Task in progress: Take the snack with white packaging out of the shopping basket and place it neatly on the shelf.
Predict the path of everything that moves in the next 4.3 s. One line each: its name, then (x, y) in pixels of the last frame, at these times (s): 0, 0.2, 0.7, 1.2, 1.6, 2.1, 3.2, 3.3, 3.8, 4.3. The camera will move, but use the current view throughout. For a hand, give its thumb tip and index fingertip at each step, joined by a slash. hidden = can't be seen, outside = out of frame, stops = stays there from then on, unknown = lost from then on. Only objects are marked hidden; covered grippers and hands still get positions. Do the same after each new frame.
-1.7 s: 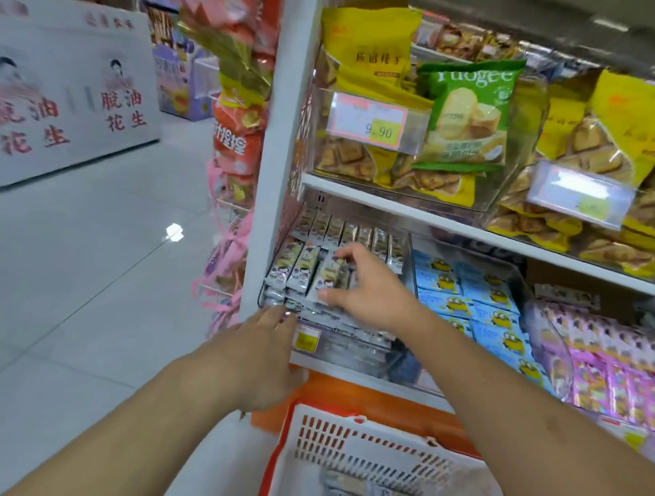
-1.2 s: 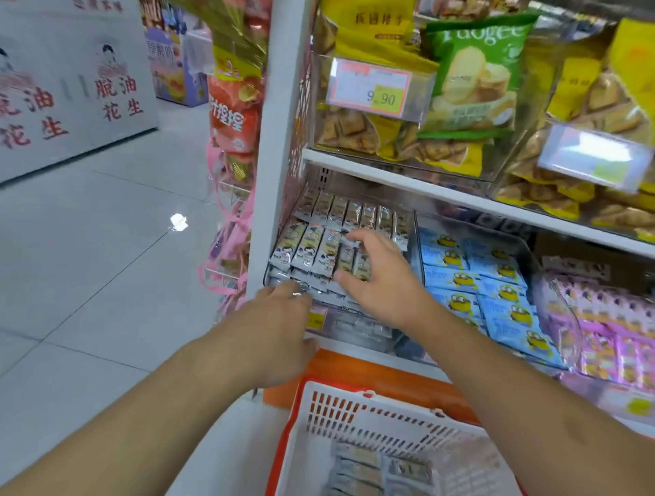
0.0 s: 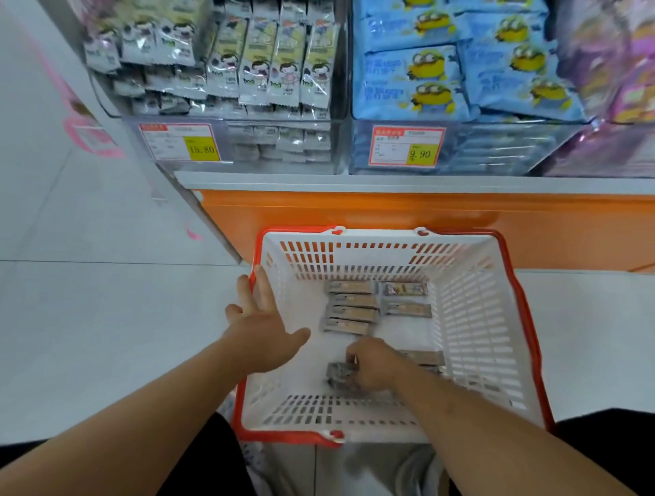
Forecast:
white snack packet: (343, 372) (340, 334) (281, 227) (273, 164) (241, 79) (206, 21) (215, 33) stops
white snack packet: (343, 387) (343, 387) hidden hidden hidden hidden (343, 385) (341, 386) (330, 346) (331, 260)
left hand: (309, 328)/(255, 267) (309, 323)/(254, 263) (292, 159)/(315, 195) (282, 112)/(288, 139) (190, 103)/(180, 75) (193, 115)/(179, 80) (309, 315)/(247, 260) (310, 314)/(247, 260) (306, 306)/(246, 257) (343, 259)/(334, 266)
right hand: (347, 384)/(353, 370) (341, 352)/(342, 336) (372, 215)/(289, 178) (269, 241)/(241, 64) (229, 139)/(235, 10) (186, 45)/outside (350, 380)/(347, 362) (351, 389)/(349, 376) (336, 359)/(328, 342) (368, 249)/(300, 172)

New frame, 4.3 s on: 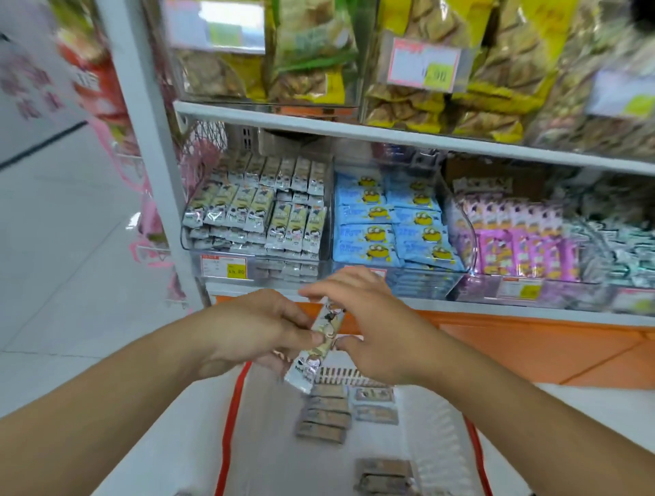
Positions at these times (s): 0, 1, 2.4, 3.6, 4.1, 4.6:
white snack packet: (316, 346) (285, 214) (278, 213) stops
white snack packet: (384, 467) hidden (369, 464) (323, 300) (316, 256) (296, 212)
left hand: (325, 342)/(319, 348) (267, 283)/(247, 236) (284, 420)/(249, 349) (323, 293)/(320, 285) (298, 251)/(306, 254) (274, 270)/(268, 243)
right hand: (339, 339)/(304, 292) (269, 226)/(279, 183) (374, 475)/(383, 464) (327, 320)/(324, 267) (307, 279)/(315, 222) (284, 224)/(297, 203)

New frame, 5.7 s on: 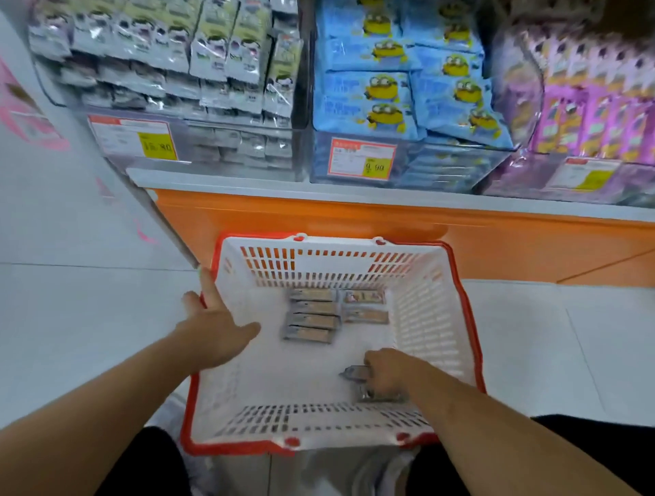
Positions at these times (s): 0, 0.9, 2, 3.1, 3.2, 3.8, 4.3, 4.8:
white snack packet: (357, 373) (303, 258) (278, 41) (278, 49) stops
white snack packet: (377, 395) (377, 395) (377, 395) (377, 395) (377, 395) (353, 373) (308, 260) (255, 136)
left hand: (258, 321)/(200, 267) (330, 220)/(327, 220) (208, 116)/(211, 88) (251, 299)/(201, 255) (260, 315)/(202, 262) (265, 312)/(202, 259) (304, 282)/(307, 285) (265, 149)/(264, 180)
right hand: (359, 381)/(370, 365) (343, 236)/(313, 197) (252, 61)/outside (364, 334)/(377, 344) (372, 357)/(375, 353) (338, 374)/(345, 366) (298, 273)/(302, 209) (240, 184)/(243, 67)

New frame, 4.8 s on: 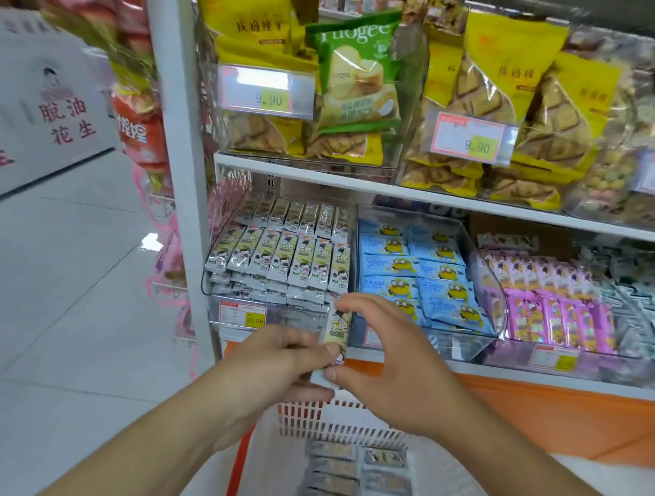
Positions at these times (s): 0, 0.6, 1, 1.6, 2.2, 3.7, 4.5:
white snack packet: (335, 337) (261, 219) (246, 199) stops
white snack packet: (386, 484) (386, 484) (386, 484) (386, 484) (386, 484) (337, 367) (313, 333)
left hand: (342, 347)/(335, 361) (259, 314)/(253, 275) (262, 311)/(256, 277) (266, 316)/(260, 281) (290, 467)/(257, 400) (345, 357)/(344, 363) (306, 288)/(315, 314)
right hand: (327, 366)/(334, 304) (251, 225)/(266, 196) (233, 206)/(244, 188) (254, 227)/(262, 202) (385, 491)/(379, 460) (364, 348)/(358, 327) (303, 370)/(308, 287)

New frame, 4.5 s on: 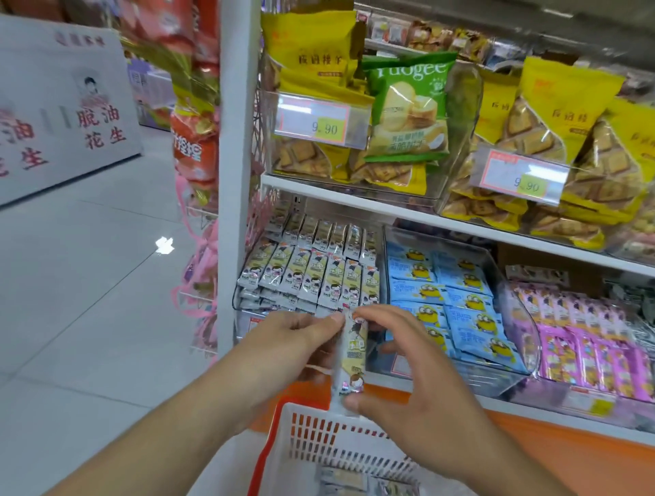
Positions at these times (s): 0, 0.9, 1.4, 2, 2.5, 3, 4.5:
white snack packet: (351, 360) (294, 217) stops
white snack packet: outside outside outside outside outside (350, 454) (351, 388)
left hand: (346, 314)/(352, 341) (290, 322)/(279, 299) (314, 363)/(304, 358) outside/(271, 418) outside/(273, 417) (332, 429)/(311, 438) (368, 357)/(353, 363)
right hand: (343, 400)/(353, 314) (282, 224)/(299, 204) (336, 325)/(335, 309) outside outside (355, 470)/(348, 470) (345, 433)/(362, 347)

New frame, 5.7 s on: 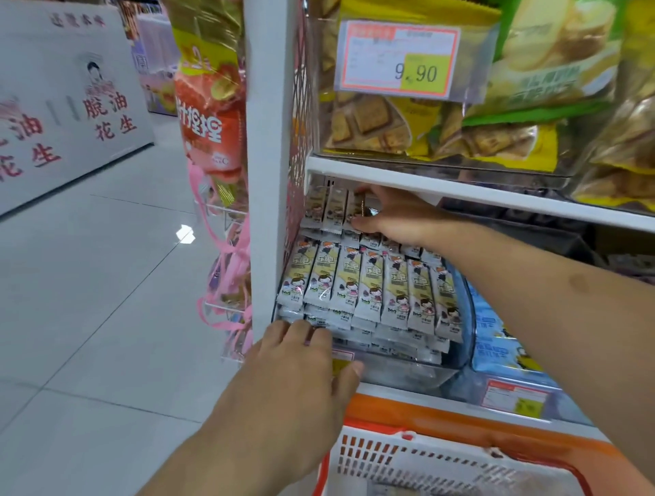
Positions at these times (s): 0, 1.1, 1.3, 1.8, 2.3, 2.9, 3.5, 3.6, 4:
white snack packet: hidden outside outside (406, 494) (473, 438) (465, 432) (448, 338) (417, 289) (376, 219)
left hand: (365, 355)/(339, 331) outside/(320, 456) outside/(322, 453) outside/(349, 472) (519, 468)/(493, 458) (546, 486)/(500, 453) (416, 373)/(395, 353) (377, 375)/(349, 323) (375, 377)/(345, 325)
right hand: (347, 218)/(354, 189) outside outside outside outside/(574, 487) (537, 453)/(527, 392) (450, 378)/(466, 302) (414, 310)/(431, 255) (363, 224)/(378, 201)

